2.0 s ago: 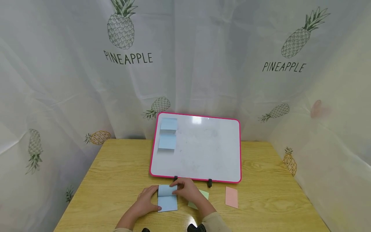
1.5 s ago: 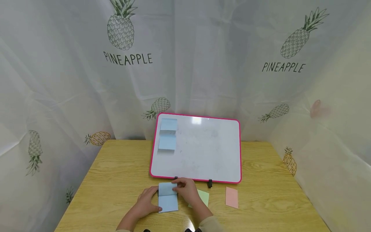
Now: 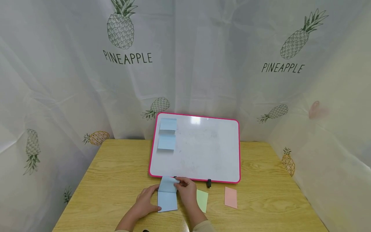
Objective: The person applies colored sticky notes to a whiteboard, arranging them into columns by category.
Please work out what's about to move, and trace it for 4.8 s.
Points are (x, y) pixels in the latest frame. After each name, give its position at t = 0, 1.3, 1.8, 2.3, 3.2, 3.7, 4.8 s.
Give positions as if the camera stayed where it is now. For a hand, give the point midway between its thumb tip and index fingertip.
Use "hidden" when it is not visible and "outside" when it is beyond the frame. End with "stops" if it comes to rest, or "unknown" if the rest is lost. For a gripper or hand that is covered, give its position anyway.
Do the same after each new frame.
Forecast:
blue sticky note: (169, 185) (173, 175) (171, 176) (170, 175) (165, 163) stops
left hand: (161, 200) (162, 200) (163, 202) (160, 185) (158, 164) stops
right hand: (175, 184) (179, 177) (179, 174) (176, 172) (171, 171) (169, 169) (167, 169)

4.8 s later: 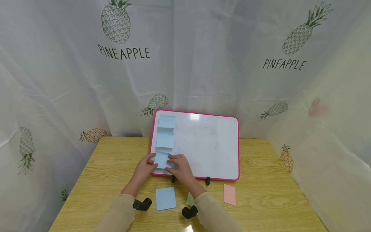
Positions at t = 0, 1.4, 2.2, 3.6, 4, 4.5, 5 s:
green sticky note pad: (190, 200) (190, 200) (190, 200) (203, 207) (202, 207) (202, 208) (202, 212)
left hand: (156, 161) (160, 166) (164, 170) (190, 209) (189, 210) (189, 210) (189, 206)
right hand: (165, 168) (168, 167) (176, 171) (196, 206) stops

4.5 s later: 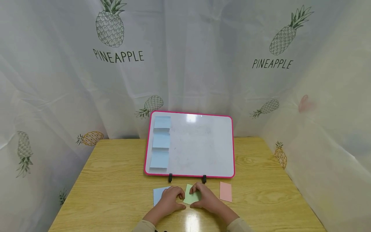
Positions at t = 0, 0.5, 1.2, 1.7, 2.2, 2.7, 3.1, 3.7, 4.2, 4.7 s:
green sticky note pad: (191, 195) (192, 201) stops
green sticky note: (191, 194) (192, 194) (192, 194) (192, 196) (194, 195) (194, 193) (193, 192) (194, 190) (194, 188) (194, 187)
right hand: (192, 203) (193, 202) (193, 198) (193, 198) (196, 195) (196, 199) (197, 196) (198, 192) (200, 190) (202, 189)

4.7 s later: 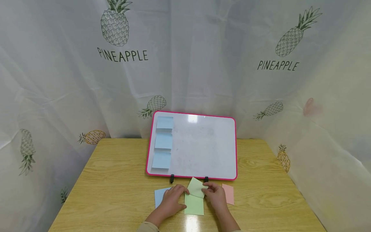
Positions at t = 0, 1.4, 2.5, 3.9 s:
green sticky note pad: (194, 205) (197, 196) (192, 201) (191, 201)
green sticky note: (197, 188) (199, 178) (197, 183) (193, 152)
left hand: (189, 204) (188, 204) (189, 203) (185, 160)
right hand: (204, 191) (208, 181) (205, 183) (202, 155)

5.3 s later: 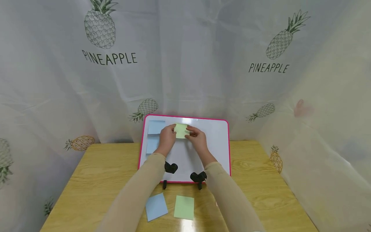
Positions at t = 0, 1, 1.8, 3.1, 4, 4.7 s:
left hand: (176, 129) (175, 127) (178, 131) (179, 143) (175, 170) (179, 196)
right hand: (186, 133) (184, 131) (184, 132) (186, 143) (185, 176) (186, 197)

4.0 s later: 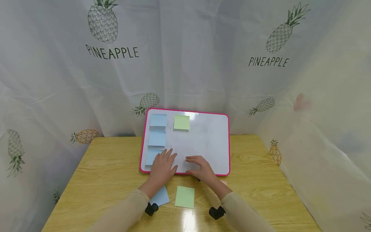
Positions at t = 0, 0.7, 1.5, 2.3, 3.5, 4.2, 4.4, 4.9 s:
green sticky note: (185, 197) (185, 197) (185, 197) (185, 196) (187, 193) (187, 189) stops
left hand: (176, 162) (180, 186) (179, 200) (180, 201) (180, 199) (181, 203) (181, 203) (183, 206)
right hand: (186, 168) (186, 188) (186, 205) (186, 202) (189, 195) (189, 194) (191, 193) (194, 189)

